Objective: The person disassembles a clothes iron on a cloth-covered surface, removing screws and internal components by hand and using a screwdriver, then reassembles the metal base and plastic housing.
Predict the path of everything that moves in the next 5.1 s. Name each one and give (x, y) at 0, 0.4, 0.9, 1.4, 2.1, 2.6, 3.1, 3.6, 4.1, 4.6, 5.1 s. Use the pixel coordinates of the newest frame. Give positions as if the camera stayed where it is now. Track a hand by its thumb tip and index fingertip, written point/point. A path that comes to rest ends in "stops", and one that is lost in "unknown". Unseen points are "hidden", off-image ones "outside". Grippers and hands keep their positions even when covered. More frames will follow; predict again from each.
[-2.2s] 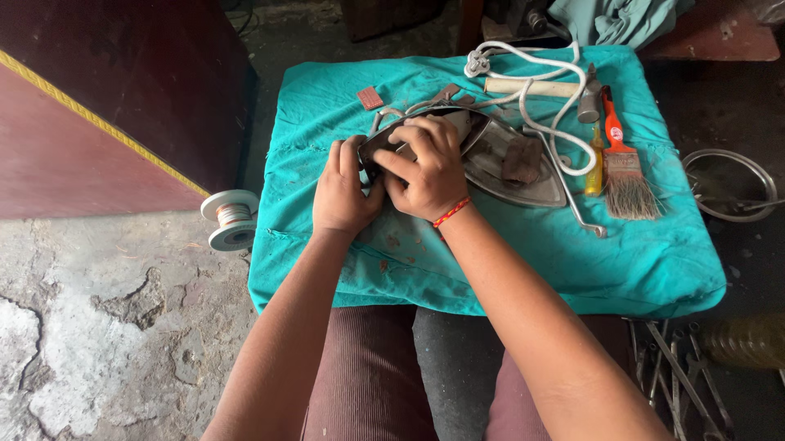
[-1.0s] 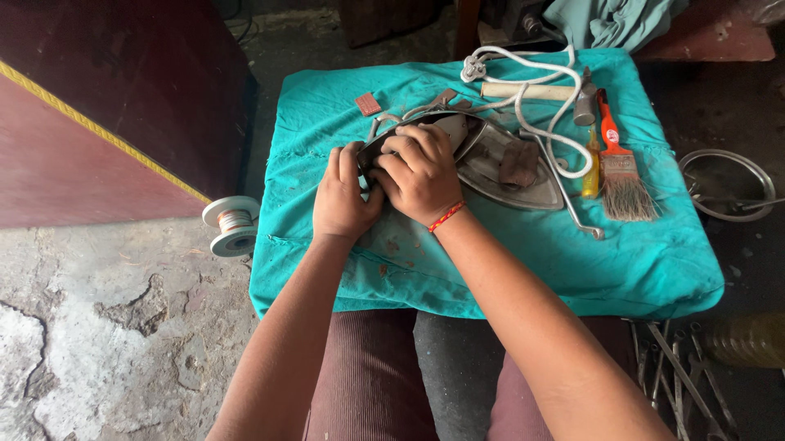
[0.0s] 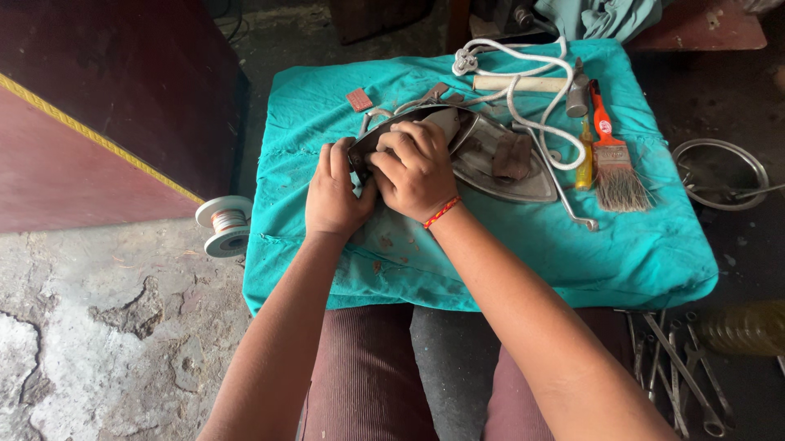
clothes iron body with slotted inner plate: (407, 136) (408, 135) (406, 148) (400, 146) (402, 152) (403, 149) (403, 151) (403, 149) (400, 150) (398, 153) (394, 155)
metal iron soleplate: (500, 160) (500, 160) (498, 165) (496, 156) (572, 45) (560, 103) (567, 112) (568, 101) (635, 43) (501, 98) (477, 119)
worn brown sheet scrap: (512, 156) (512, 156) (500, 163) hidden hidden hidden hidden hidden hidden hidden (486, 151)
left hand: (371, 180)/(350, 139) (368, 178)/(350, 139) (374, 177)/(349, 139) (364, 178)/(338, 140) (363, 180)/(342, 145) (364, 178)/(341, 142) (364, 177)/(343, 142) (366, 175)/(341, 141) (363, 177)/(340, 142) (365, 182)/(337, 154) (364, 184)/(342, 156)
right hand: (375, 165)/(374, 157) (369, 165)/(371, 156) (492, 140)/(485, 132) (482, 133)/(496, 129) (595, 24)/(583, 12) (571, 100)/(592, 99) (551, 147)/(577, 103) (567, 134)/(581, 86) (647, 48)/(631, 6) (484, 111)/(520, 84) (458, 117)/(479, 95)

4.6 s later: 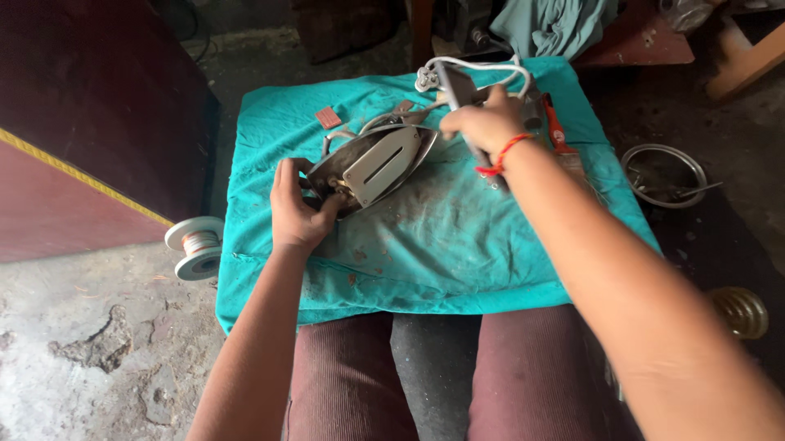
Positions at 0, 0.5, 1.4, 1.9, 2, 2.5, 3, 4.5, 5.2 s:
metal iron soleplate: (467, 113) (446, 133) (448, 129) (448, 129) (448, 129) (448, 122) (454, 97) (464, 91) (464, 91)
worn brown sheet scrap: hidden (455, 162) (561, 137) stops
left hand: (340, 197)/(310, 170) (338, 199)/(315, 172) (338, 198)/(314, 173) (337, 198)/(313, 173) (338, 199)/(314, 168) (338, 199)/(316, 166) (339, 198)/(316, 168) (334, 195)/(322, 167) (352, 199)/(324, 183)
right hand: (452, 125)/(485, 99) (427, 132)/(447, 110) (543, 136)/(545, 131) (544, 105)/(549, 107) (529, 105)/(525, 109) (414, 142)/(413, 155) (478, 120)/(473, 112) (349, 198)/(334, 191) (359, 197)/(358, 196)

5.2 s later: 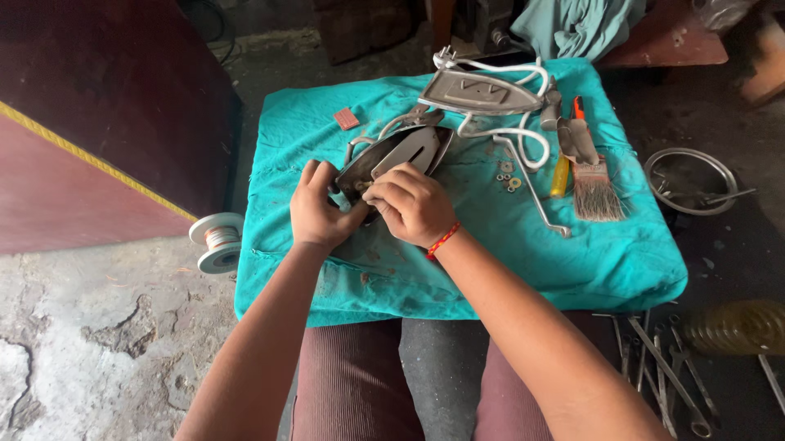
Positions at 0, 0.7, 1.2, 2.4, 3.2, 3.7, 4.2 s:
clothes iron body with slotted inner plate: (390, 164) (395, 169) (395, 147) (388, 152) stops
left hand: (364, 198)/(337, 182) (369, 154)/(359, 155) (364, 154)/(353, 154) (381, 213)/(351, 169) stops
right hand: (371, 196)/(370, 195) (439, 148)/(437, 138) (396, 185)/(396, 177) (394, 190)/(388, 188) stops

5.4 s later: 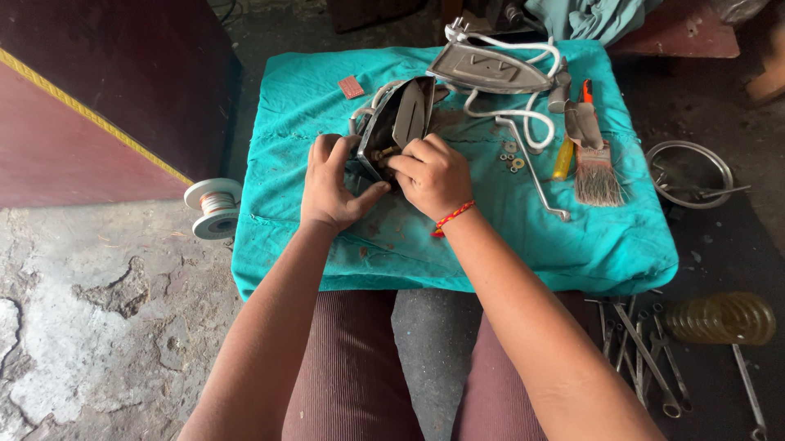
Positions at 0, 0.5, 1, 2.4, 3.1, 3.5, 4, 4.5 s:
right hand: (400, 165)/(393, 164) (402, 168)/(396, 166) (398, 168)/(393, 163) (396, 164)/(394, 162) (394, 167)/(394, 163) (396, 165)/(393, 165) (397, 166)/(394, 163) (426, 146)/(426, 145)

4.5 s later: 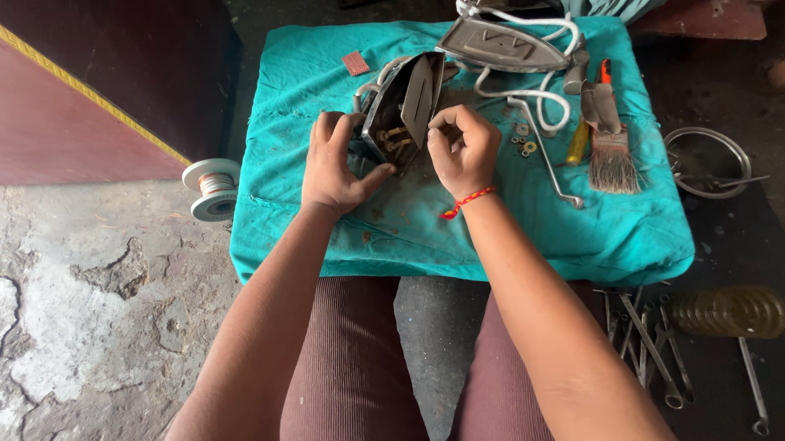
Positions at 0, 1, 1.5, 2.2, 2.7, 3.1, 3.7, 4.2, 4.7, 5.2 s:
left hand: (391, 170)/(363, 119) (382, 170)/(358, 127) (381, 168)/(357, 124) (380, 165)/(358, 124) (389, 154)/(360, 124) (386, 163)/(361, 116) stops
right hand: (435, 129)/(435, 128) (404, 151)/(407, 150) (404, 152)/(404, 148) (408, 146)/(403, 146) (406, 150)/(404, 146) stops

